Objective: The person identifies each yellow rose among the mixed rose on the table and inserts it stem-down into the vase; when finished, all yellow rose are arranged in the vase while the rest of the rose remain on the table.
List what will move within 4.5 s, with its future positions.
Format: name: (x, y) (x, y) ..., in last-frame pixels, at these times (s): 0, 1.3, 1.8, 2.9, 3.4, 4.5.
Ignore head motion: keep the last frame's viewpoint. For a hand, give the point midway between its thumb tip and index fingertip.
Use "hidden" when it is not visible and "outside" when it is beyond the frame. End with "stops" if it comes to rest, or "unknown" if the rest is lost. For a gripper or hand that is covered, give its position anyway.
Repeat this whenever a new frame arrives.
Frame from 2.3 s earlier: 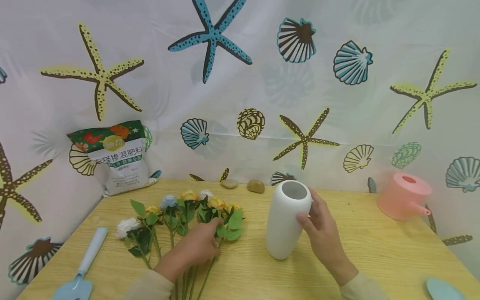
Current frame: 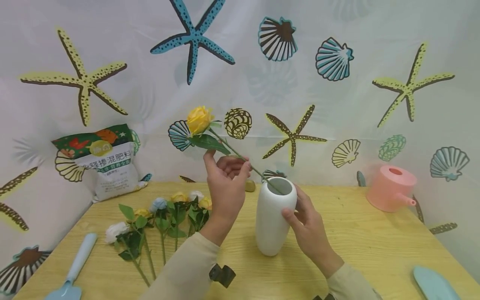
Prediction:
yellow rose: (215, 137) (284, 173) (294, 173) stops
yellow rose: (201, 217) (201, 217) hidden (200, 223) (200, 190) (191, 136)
left hand: (229, 152) (262, 174) (236, 186) (194, 237) (203, 204) (214, 152)

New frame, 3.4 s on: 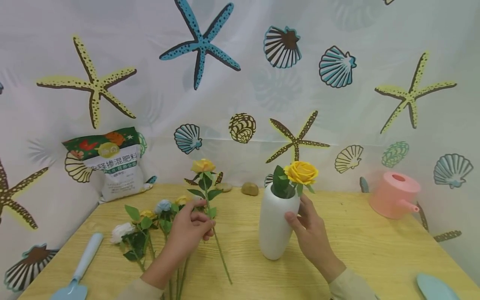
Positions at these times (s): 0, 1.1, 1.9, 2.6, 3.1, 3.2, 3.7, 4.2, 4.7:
yellow rose: (205, 192) (198, 139) (206, 126) (215, 119) (239, 122) (241, 126) (254, 144) (266, 160) (267, 162)
left hand: (207, 206) (220, 154) (225, 147) (232, 144) (246, 150) (250, 153) (264, 168) (263, 175) (262, 176)

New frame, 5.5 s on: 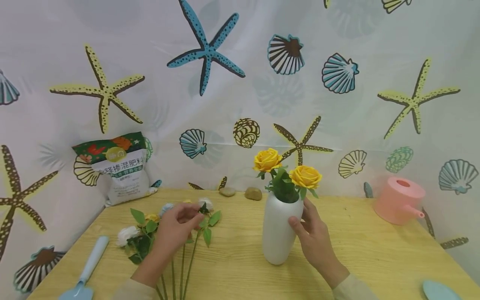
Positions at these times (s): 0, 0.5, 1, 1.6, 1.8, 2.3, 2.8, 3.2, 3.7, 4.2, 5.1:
yellow rose: (187, 203) (187, 203) (193, 215) (205, 167) (207, 155) (199, 133) (215, 129) (238, 136) (245, 140) (236, 126) (247, 131)
left hand: (199, 208) (188, 233) (189, 232) (206, 187) (210, 172) (211, 153) (230, 154) (249, 162) (255, 166) (253, 156) (260, 162)

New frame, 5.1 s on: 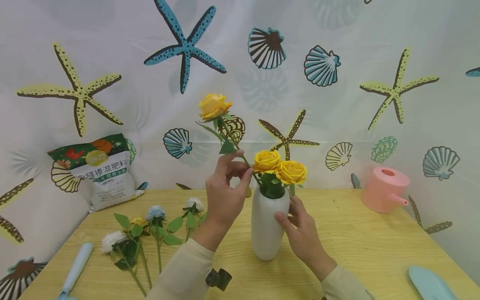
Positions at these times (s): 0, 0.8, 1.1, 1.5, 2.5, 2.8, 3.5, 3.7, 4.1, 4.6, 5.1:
yellow rose: (226, 130) (236, 149) (236, 157) (245, 158) (253, 163) stops
yellow rose: (138, 232) (138, 232) (138, 232) (138, 232) (138, 232) (138, 232) (138, 232) (135, 233) (141, 218) (149, 172) (160, 113)
left hand: (243, 160) (253, 180) (232, 169) (239, 163) (233, 183) (195, 195) (147, 241) (147, 248) (150, 239) (166, 188) (190, 135)

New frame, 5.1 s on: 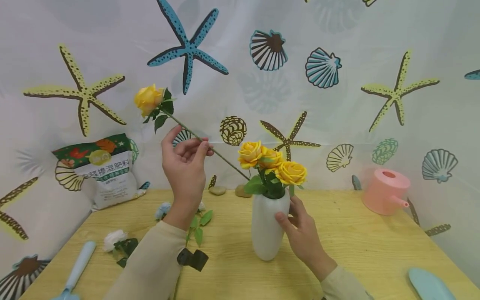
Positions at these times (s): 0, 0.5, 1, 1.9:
yellow rose: (164, 113) (201, 117) (229, 131) (233, 138)
left hand: (193, 135) (218, 140) (238, 154) (236, 154)

